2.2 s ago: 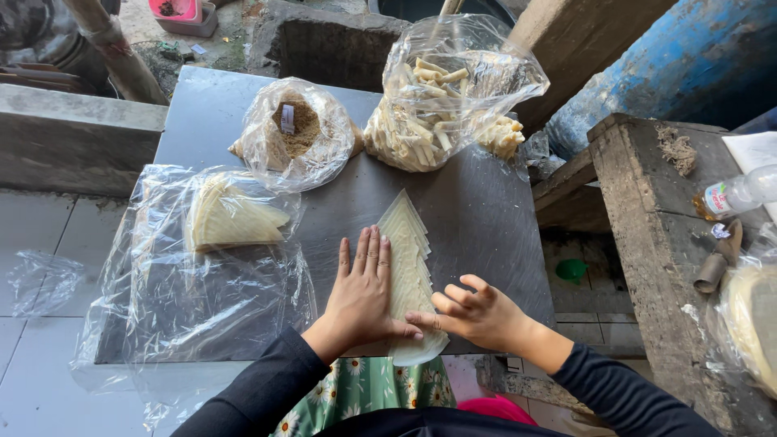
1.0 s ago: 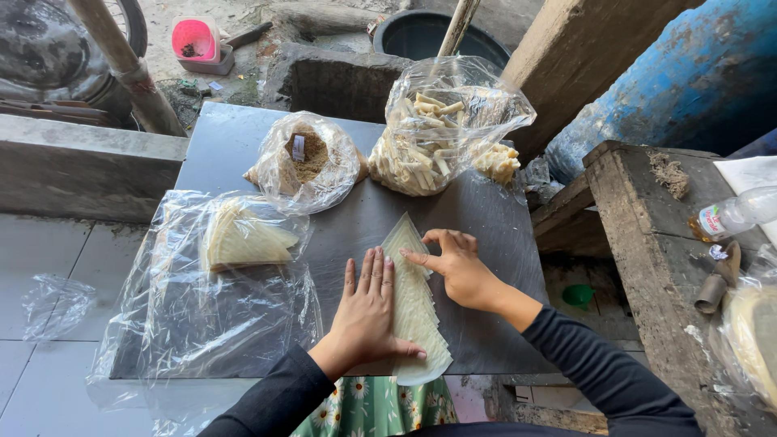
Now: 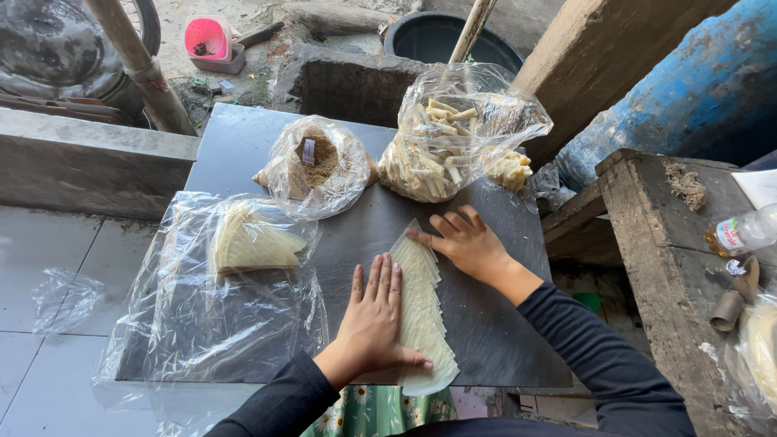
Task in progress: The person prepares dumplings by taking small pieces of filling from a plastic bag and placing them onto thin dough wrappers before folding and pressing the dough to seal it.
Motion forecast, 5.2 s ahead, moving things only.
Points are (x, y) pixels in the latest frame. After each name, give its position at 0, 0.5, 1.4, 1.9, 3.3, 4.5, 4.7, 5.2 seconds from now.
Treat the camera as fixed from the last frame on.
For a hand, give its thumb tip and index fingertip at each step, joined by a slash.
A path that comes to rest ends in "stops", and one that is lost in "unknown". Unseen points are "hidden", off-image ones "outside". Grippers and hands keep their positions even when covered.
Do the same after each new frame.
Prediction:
left hand: (430, 366)/(390, 266) (430, 367)/(389, 266) (430, 367)/(389, 267) (430, 368)/(388, 269) (430, 367)/(388, 267) (426, 370)/(392, 270) (429, 359)/(391, 274) (428, 353)/(403, 278)
right hand: (443, 236)/(408, 230) (452, 255)/(412, 254) (444, 236)/(428, 219) (449, 242)/(414, 228) (456, 246)/(421, 225) (349, 183)/(338, 169) (322, 162)/(323, 148) (312, 170)/(314, 153)

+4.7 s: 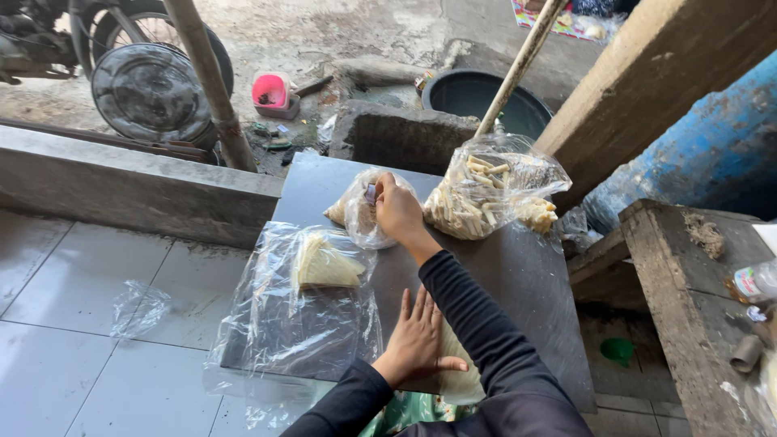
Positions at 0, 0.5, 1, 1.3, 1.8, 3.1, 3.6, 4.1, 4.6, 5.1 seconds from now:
small white plastic scoop: (370, 192) hidden hidden hidden hidden (470, 380) (465, 375) (486, 348) (375, 194) (375, 194)
thin triangular dough wrapper: (460, 384) (460, 384) (460, 384) (460, 384) (460, 384) (463, 376) (465, 377) (464, 373) (468, 375) (473, 370)
left hand: (467, 370)/(432, 293) (466, 364)/(442, 298) (461, 364)/(445, 309) (441, 415)/(459, 365) (447, 399)/(460, 385) (458, 396)/(448, 367) (455, 391)/(453, 365) (459, 394)/(461, 370) (455, 393)/(456, 368) (472, 391)/(472, 366)
right hand: (378, 197)/(379, 185) (368, 203)/(371, 189) (384, 198)/(376, 195) (383, 204)/(372, 196) (378, 205)/(382, 189) (477, 379)/(471, 361) (483, 382)/(467, 362) (498, 346)/(497, 317) (393, 197)/(401, 167) (506, 371)/(517, 356)

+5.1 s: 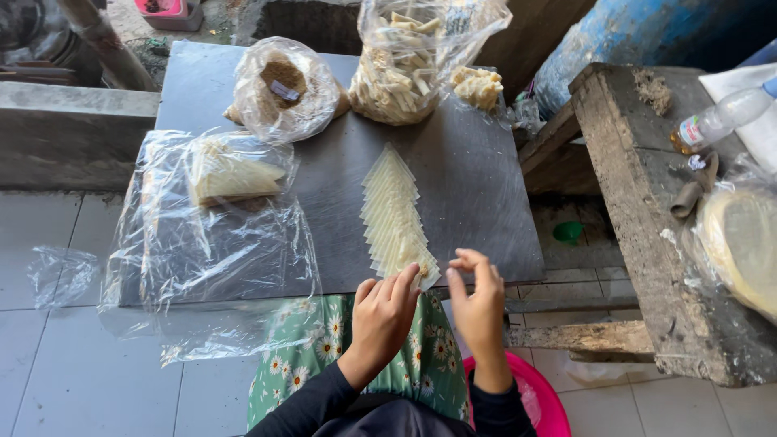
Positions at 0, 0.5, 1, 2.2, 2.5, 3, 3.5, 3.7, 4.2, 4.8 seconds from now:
thin triangular dough wrapper: (418, 269) (420, 269) (420, 266) (411, 257) (414, 259) (413, 254) (411, 258) (411, 259) (411, 264) (411, 267)
left hand: (417, 290)/(413, 265) (416, 282)/(413, 259) (418, 298)/(414, 260) (409, 271)/(404, 249) (409, 280)/(408, 255) (407, 266)/(406, 244) (408, 266)/(392, 238) (404, 265)/(402, 239) (403, 268)/(391, 238) (404, 266)/(394, 238)
right hand: (452, 266)/(460, 249) (438, 276)/(445, 254) (434, 275)/(443, 252) (418, 267)/(406, 235) (423, 270)/(419, 237) (421, 263)/(420, 229) (420, 258)/(427, 231) (420, 260)/(418, 226) (416, 265)/(423, 238) (417, 265)/(427, 235)

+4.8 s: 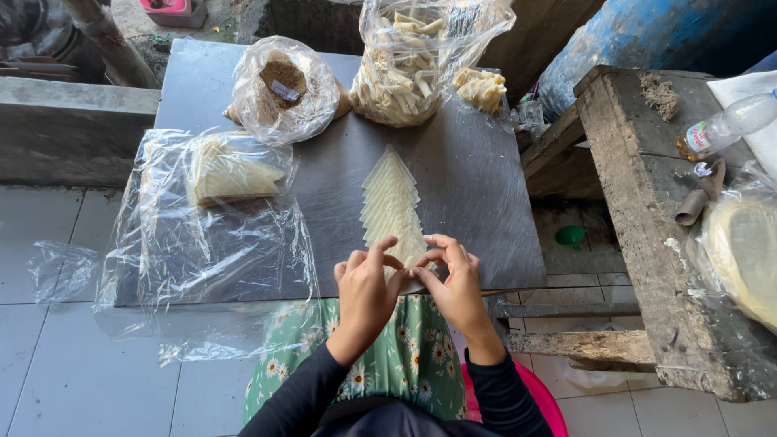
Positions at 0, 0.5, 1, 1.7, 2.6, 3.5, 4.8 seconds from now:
small white plastic scoop: (284, 91) (284, 91) (284, 91) (284, 91) (280, 111) (285, 100) (374, 194)
left hand: (402, 271)/(393, 243) (402, 280)/(398, 253) (410, 274)/(412, 251) (442, 38)/outside (391, 309)/(384, 276) (393, 304)/(386, 274) (396, 297)/(383, 268)
right hand: (416, 270)/(427, 240) (417, 279)/(422, 247) (424, 244)/(442, 221) (481, 268)/(501, 249) (290, 111)/(281, 93) (299, 88)/(278, 61) (386, 198)/(397, 166)

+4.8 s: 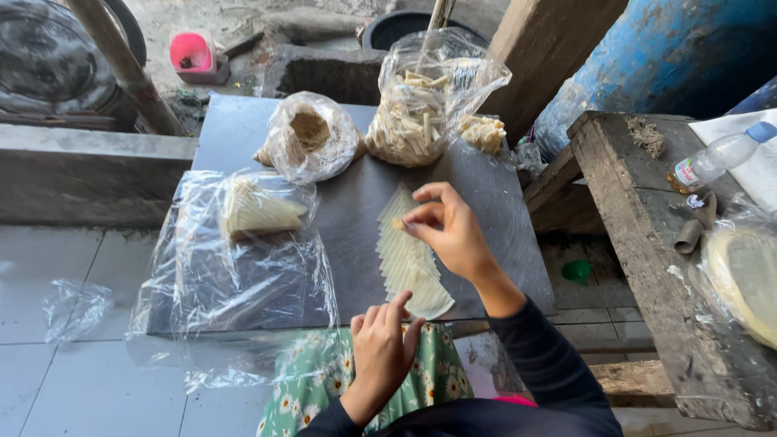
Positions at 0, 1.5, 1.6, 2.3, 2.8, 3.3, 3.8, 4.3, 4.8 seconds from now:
small white plastic scoop: (399, 223) (423, 293) (424, 294) (356, 157) (313, 137) stops
thin triangular dough wrapper: (429, 301) (419, 298) (420, 299) (427, 301) (428, 297) (430, 295) (428, 294) (426, 292) (419, 281)
left hand: (419, 321)/(407, 293) (419, 317)/(408, 286) (419, 316)/(409, 286) (420, 318)/(414, 289) (420, 313)/(413, 283) (425, 310)/(420, 285) (424, 319)/(425, 283) (425, 313)/(426, 282) (415, 293)/(412, 271)
right hand: (409, 227)/(418, 198) (438, 302)/(425, 280) (440, 302)/(427, 282) (358, 159)/(368, 141) (411, 200)/(416, 176) (447, 301)/(457, 282) (434, 301)/(445, 277) (433, 301)/(440, 276) (429, 289)/(423, 263)

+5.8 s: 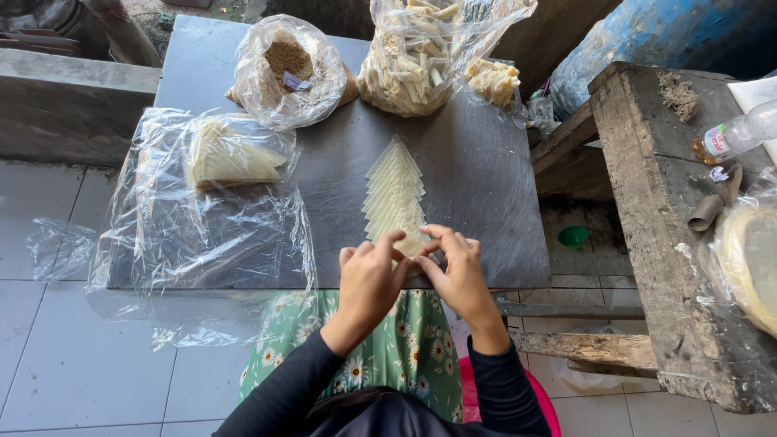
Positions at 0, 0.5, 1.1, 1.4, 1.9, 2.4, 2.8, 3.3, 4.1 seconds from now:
thin triangular dough wrapper: (412, 246) (412, 253) (410, 255) (404, 260) (406, 266) (405, 267) (400, 256) (408, 251) hidden
left hand: (406, 259)/(401, 234) (400, 264)/(405, 242) (401, 266)/(403, 237) (398, 264)/(386, 232) (395, 267)/(391, 242) (392, 272)/(393, 247) (392, 248)/(371, 212) (411, 249)/(411, 221) (387, 273)/(375, 240)
right hand: (418, 257)/(422, 228) (420, 258)/(416, 232) (417, 262)/(414, 235) (411, 260)/(425, 225) (414, 263)/(419, 233) (412, 266)/(415, 240) (405, 244)/(420, 217) (457, 233)/(472, 221) (417, 175)/(420, 161)

